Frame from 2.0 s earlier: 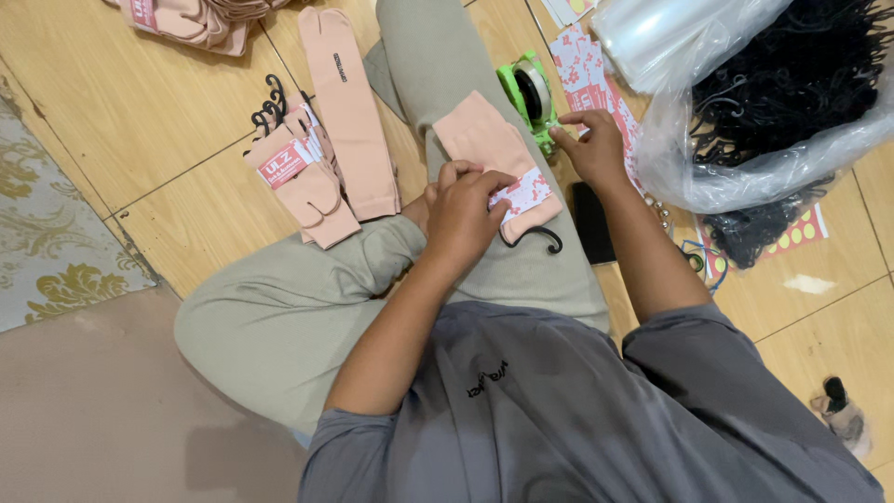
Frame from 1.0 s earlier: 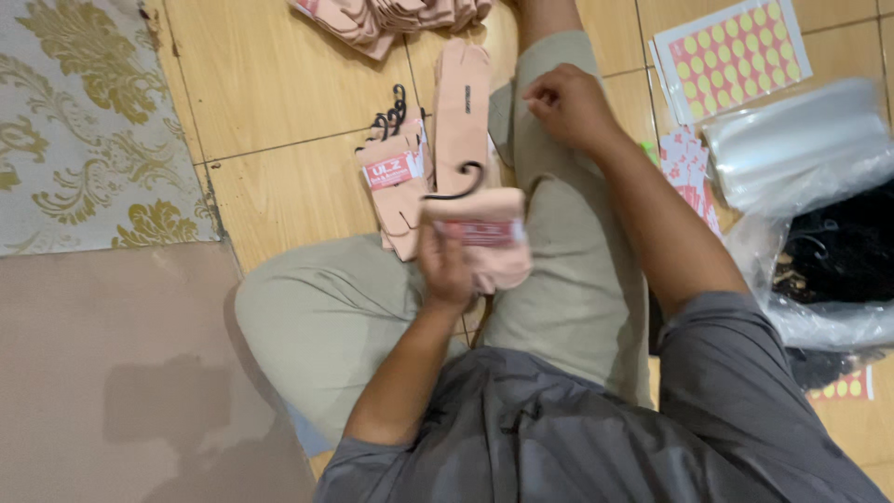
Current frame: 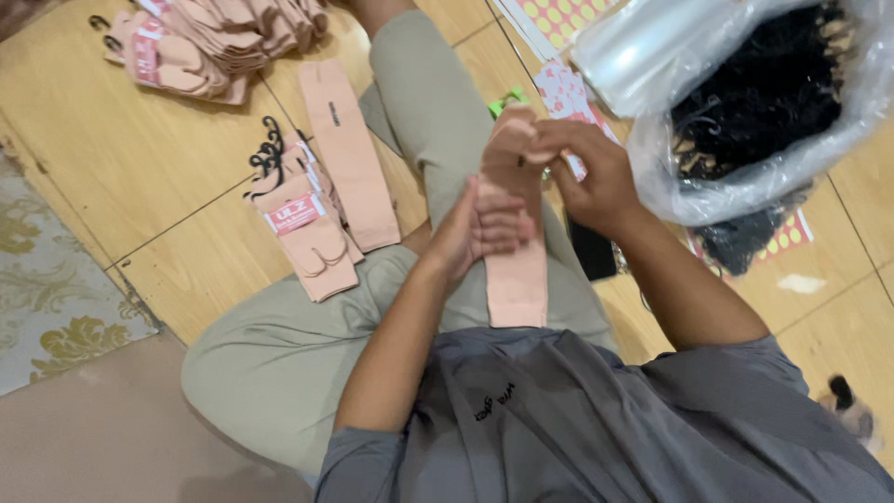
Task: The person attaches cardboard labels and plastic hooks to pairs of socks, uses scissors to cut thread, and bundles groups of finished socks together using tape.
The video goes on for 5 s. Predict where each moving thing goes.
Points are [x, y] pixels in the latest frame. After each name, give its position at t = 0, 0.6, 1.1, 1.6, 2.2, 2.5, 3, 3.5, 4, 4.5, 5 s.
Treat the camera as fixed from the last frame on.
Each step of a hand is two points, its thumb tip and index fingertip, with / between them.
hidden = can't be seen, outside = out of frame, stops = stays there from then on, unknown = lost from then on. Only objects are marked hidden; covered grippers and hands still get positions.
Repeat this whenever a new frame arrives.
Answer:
peach split-toe sock pair: [514, 224] [509, 253] [512, 258] [519, 258] [511, 256] [513, 258] [513, 258] [513, 256] [495, 177] [495, 191] [490, 193]
black plastic hook: hidden hidden hidden [501, 189] [515, 179] [515, 179] [515, 179] [518, 179] [544, 247] [541, 260] [543, 259]
pink floral cardboard label: hidden hidden hidden hidden [567, 119] [570, 122] [577, 102] [513, 226] [553, 188] [510, 230] [517, 222]
left hand: [488, 196]/[520, 216] [505, 217]/[504, 204] [512, 231]/[499, 214] [518, 243]/[512, 210] [516, 253]/[510, 213] [482, 244]/[479, 208] [451, 236]/[449, 209] [495, 218]/[476, 184] [512, 224]/[505, 236] [485, 241]/[495, 235] [505, 235]/[511, 206]
right hand: [543, 159]/[527, 155] [672, 158]/[671, 155] [688, 100]/[699, 99] [517, 178]/[497, 192] [565, 157]/[588, 145] [576, 155]/[589, 151] [580, 138]/[586, 133] [531, 219]/[531, 189] [545, 200]/[536, 204] [518, 239]/[513, 228] [544, 160]/[548, 155]

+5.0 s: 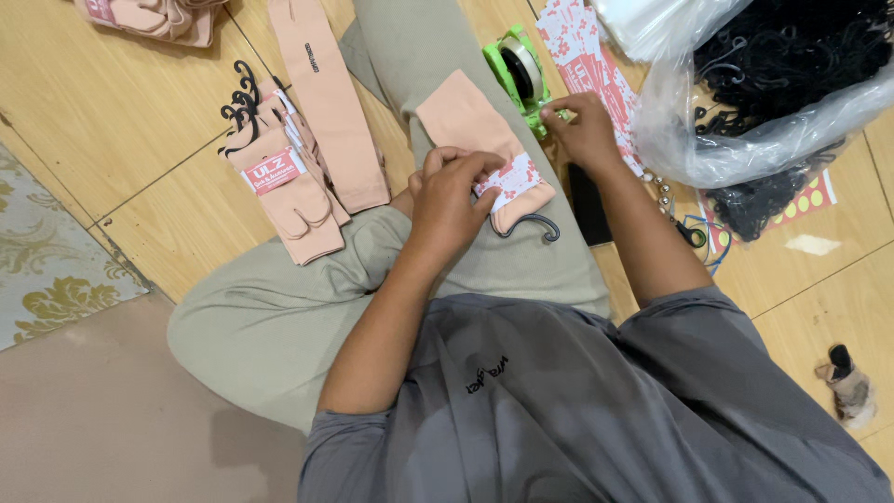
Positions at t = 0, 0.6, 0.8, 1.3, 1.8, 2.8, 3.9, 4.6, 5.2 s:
peach split-toe sock pair: [482, 145] [483, 143] [479, 147] [481, 147] [482, 147] [481, 146] [480, 146] [481, 143] [360, 197]
black plastic hook: [536, 222] [536, 220] [537, 223] [537, 222] [537, 222] [537, 223] [540, 221] [539, 218] [312, 163]
pink floral cardboard label: [510, 180] [511, 178] [509, 180] [510, 179] [509, 178] [509, 180] [510, 178] [508, 181] [372, 201]
left hand: [496, 194]/[504, 162] [495, 192]/[503, 170] [494, 194]/[501, 172] [491, 194]/[501, 172] [492, 196]/[502, 172] [495, 199]/[500, 172] [495, 197]/[499, 170] [495, 197]/[499, 170] [276, 206]/[288, 172]
right hand: [547, 107]/[552, 101] [551, 92]/[548, 82] [541, 75]/[544, 80] [545, 75]/[543, 75] [556, 75]/[554, 72] [571, 142]/[569, 149] [572, 139]/[572, 145] [519, 176]/[531, 136] [339, 8]/outside

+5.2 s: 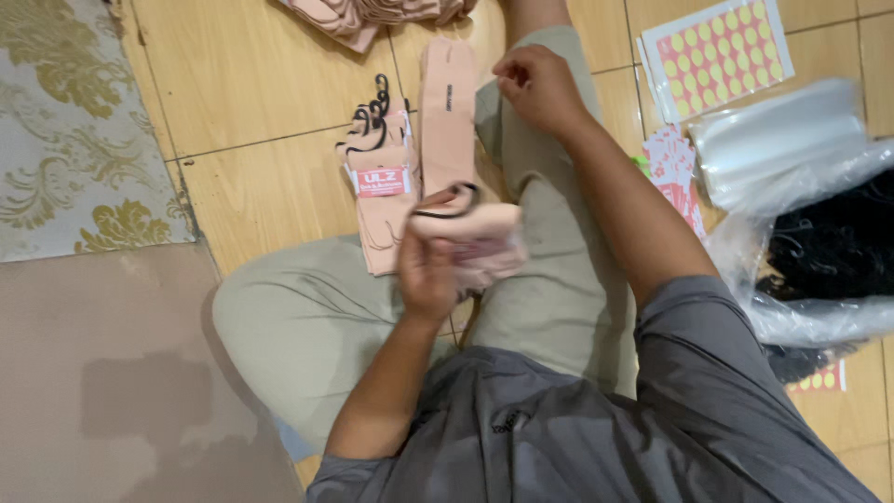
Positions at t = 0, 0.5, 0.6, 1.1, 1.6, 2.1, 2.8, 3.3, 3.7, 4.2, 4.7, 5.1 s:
peach split-toe sock pair: [468, 243] [379, 194] [385, 204] stops
peach split-toe sock pair: [448, 126] [446, 145] [475, 170] [597, 299] [577, 297] [583, 306] [600, 315] [601, 313] [608, 314] [594, 311] [620, 226] [596, 224]
black plastic hook: [453, 203] [370, 131] stops
black plastic hook: hidden hidden hidden hidden hidden hidden [618, 243] [632, 234] [632, 234] [629, 237] [651, 316] [638, 308]
pink floral cardboard label: [482, 253] [387, 175] [381, 179] stops
pink floral cardboard label: hidden hidden hidden hidden hidden hidden hidden [668, 195] [671, 179] [594, 275] [661, 249] [617, 245]
left hand: [441, 239]/[448, 209] [407, 185]/[413, 174] [454, 216]/[459, 213] [582, 209]/[607, 239] [599, 268]/[600, 251] [595, 276]/[602, 258] [608, 309]/[617, 278] [634, 322]/[645, 255] [617, 298]/[608, 242] [601, 271]/[586, 226] [617, 279]/[613, 288] [586, 289]/[596, 287]
right hand: [509, 81]/[502, 69] [473, 96]/[463, 86] [510, 121]/[528, 117] [661, 265]/[660, 270] [750, 267]/[748, 263] [778, 253]/[779, 245] [629, 237]/[611, 239] [662, 233]/[687, 230] [674, 221]/[687, 219] [637, 280]/[637, 251] [663, 271]/[650, 266] [630, 282]/[643, 261]

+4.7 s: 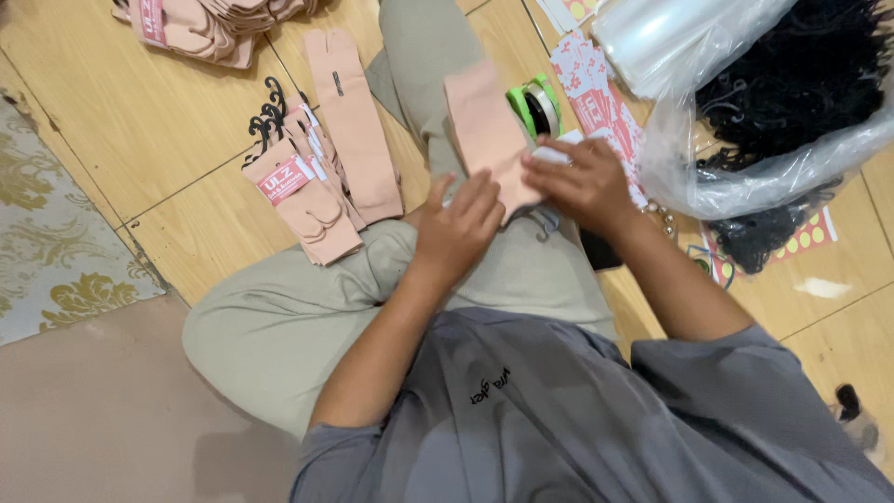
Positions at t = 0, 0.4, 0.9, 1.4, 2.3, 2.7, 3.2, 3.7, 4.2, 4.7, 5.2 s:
peach split-toe sock pair: [492, 140] [482, 147] [490, 147] [481, 146] [483, 145] [447, 143] [296, 195] stops
peach split-toe sock pair: [353, 126] [353, 126] [353, 126] [353, 126] [353, 126] [353, 126] [354, 115] [506, 193] [513, 237] stops
black plastic hook: [543, 218] [539, 215] [534, 211] [536, 214] [539, 210] [453, 163] [257, 127] stops
pink floral cardboard label: [555, 151] [520, 162] [478, 213] [510, 183] [508, 178] [446, 175] [282, 171] stops
left hand: [497, 192]/[496, 202] [484, 213]/[493, 207] [471, 195]/[481, 196] [496, 180]/[498, 159] [493, 182]/[496, 160] [411, 184]/[418, 161] [254, 182]/[227, 166] [499, 293]/[521, 274] [515, 197]/[519, 179] [513, 218]/[516, 190] [509, 221]/[511, 195]
right hand: [541, 170]/[528, 170] [528, 192]/[528, 167] [544, 162]/[556, 164] [514, 193]/[529, 158] [521, 171]/[521, 147] [452, 69]/[460, 62] [350, 34]/[342, 30] [517, 58]/[517, 36] [672, 120]/[672, 108] [724, 118]/[733, 107] [782, 88]/[782, 90]

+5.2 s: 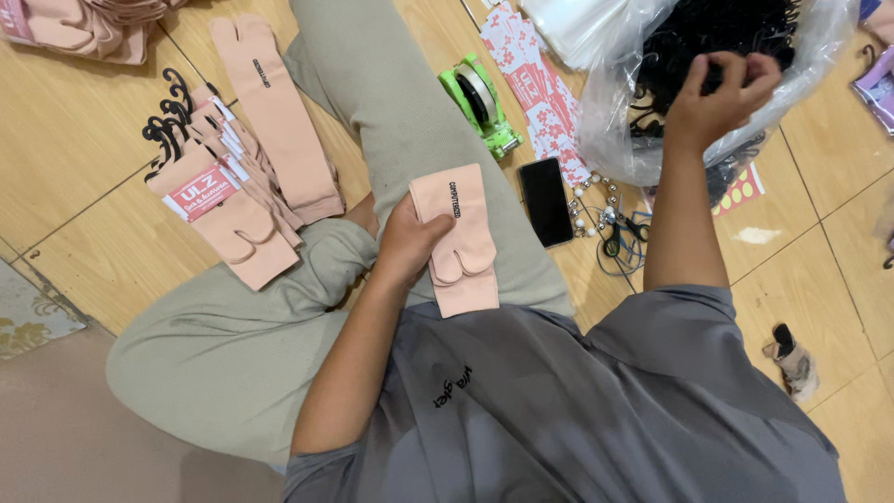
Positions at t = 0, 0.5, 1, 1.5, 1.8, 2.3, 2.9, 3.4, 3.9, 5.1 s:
peach split-toe sock pair: [457, 239] [456, 241] [453, 241] [460, 243] [446, 248] [446, 244] [467, 212] [430, 165] [425, 161] [321, 224]
black plastic hook: hidden hidden [636, 34] [439, 169] [442, 161] [442, 161] [479, 197] [491, 235] [490, 233] [279, 213]
pink floral cardboard label: hidden hidden hidden hidden [524, 77] [513, 74] [476, 204] [496, 178] [464, 196] [335, 249]
left hand: [449, 221]/[449, 193] [447, 221]/[447, 193] [459, 238]/[407, 190] [470, 240]/[460, 200] [466, 247]/[443, 193] [407, 211]/[379, 171] [442, 214]/[423, 197] [445, 231]/[451, 229] [451, 209]/[451, 186] [234, 236]/[255, 201]
right hand: [696, 63]/[696, 65] [690, 70]/[710, 41] [634, 51]/[632, 38] [468, 129]/[457, 134] [523, 122]/[548, 100] [516, 108]/[522, 96] [488, 197]/[496, 175] [502, 178]/[499, 168] [471, 199]/[492, 172] [269, 43]/[253, 35]

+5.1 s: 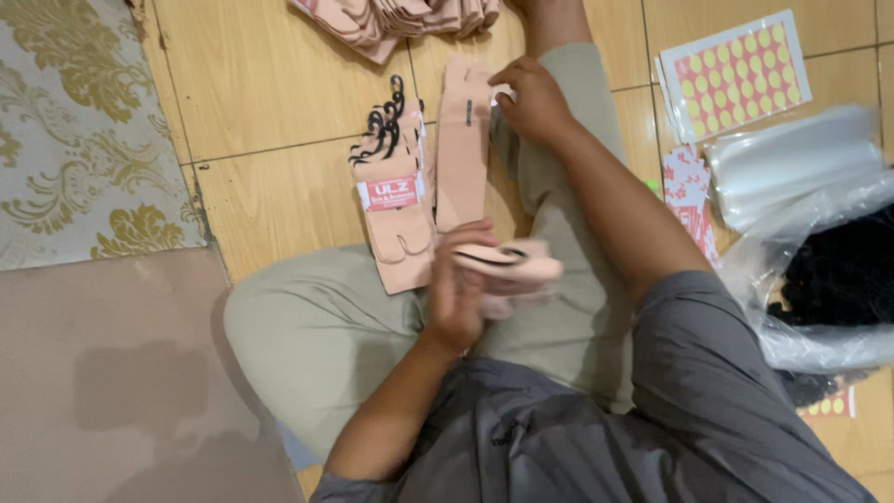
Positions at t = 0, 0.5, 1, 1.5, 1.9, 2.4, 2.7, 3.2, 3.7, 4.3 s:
peach split-toe sock pair: [508, 275] [395, 222] [398, 237] stops
peach split-toe sock pair: [464, 144] [464, 170] [627, 306] [596, 334] [601, 337] [620, 350] [620, 352] [628, 353] [660, 364] [714, 326]
black plastic hook: [497, 257] [366, 166] stops
black plastic hook: hidden hidden hidden hidden hidden [745, 364] [734, 344] [752, 323] [752, 323] [791, 398]
pink floral cardboard label: [506, 300] [394, 202] [389, 209] stops
pink floral cardboard label: hidden hidden hidden hidden hidden hidden hidden [692, 220] [674, 265] [700, 353]
left hand: [472, 267]/[489, 241] [435, 227]/[445, 221] [618, 326]/[632, 340] [617, 303]/[620, 290] [615, 308]/[620, 291] [623, 345]/[640, 321] [620, 347]/[636, 321] [655, 361]/[674, 305] [618, 318]/[607, 265] [663, 328]/[669, 325]
right hand: [505, 94]/[496, 82] [488, 134]/[499, 125] [687, 242]/[715, 250] [795, 269]/[798, 260] [861, 272]/[862, 273] [616, 252]/[626, 239] [649, 270]/[619, 276] [677, 250]/[702, 250] [700, 283]/[711, 270] [729, 327]/[732, 323]

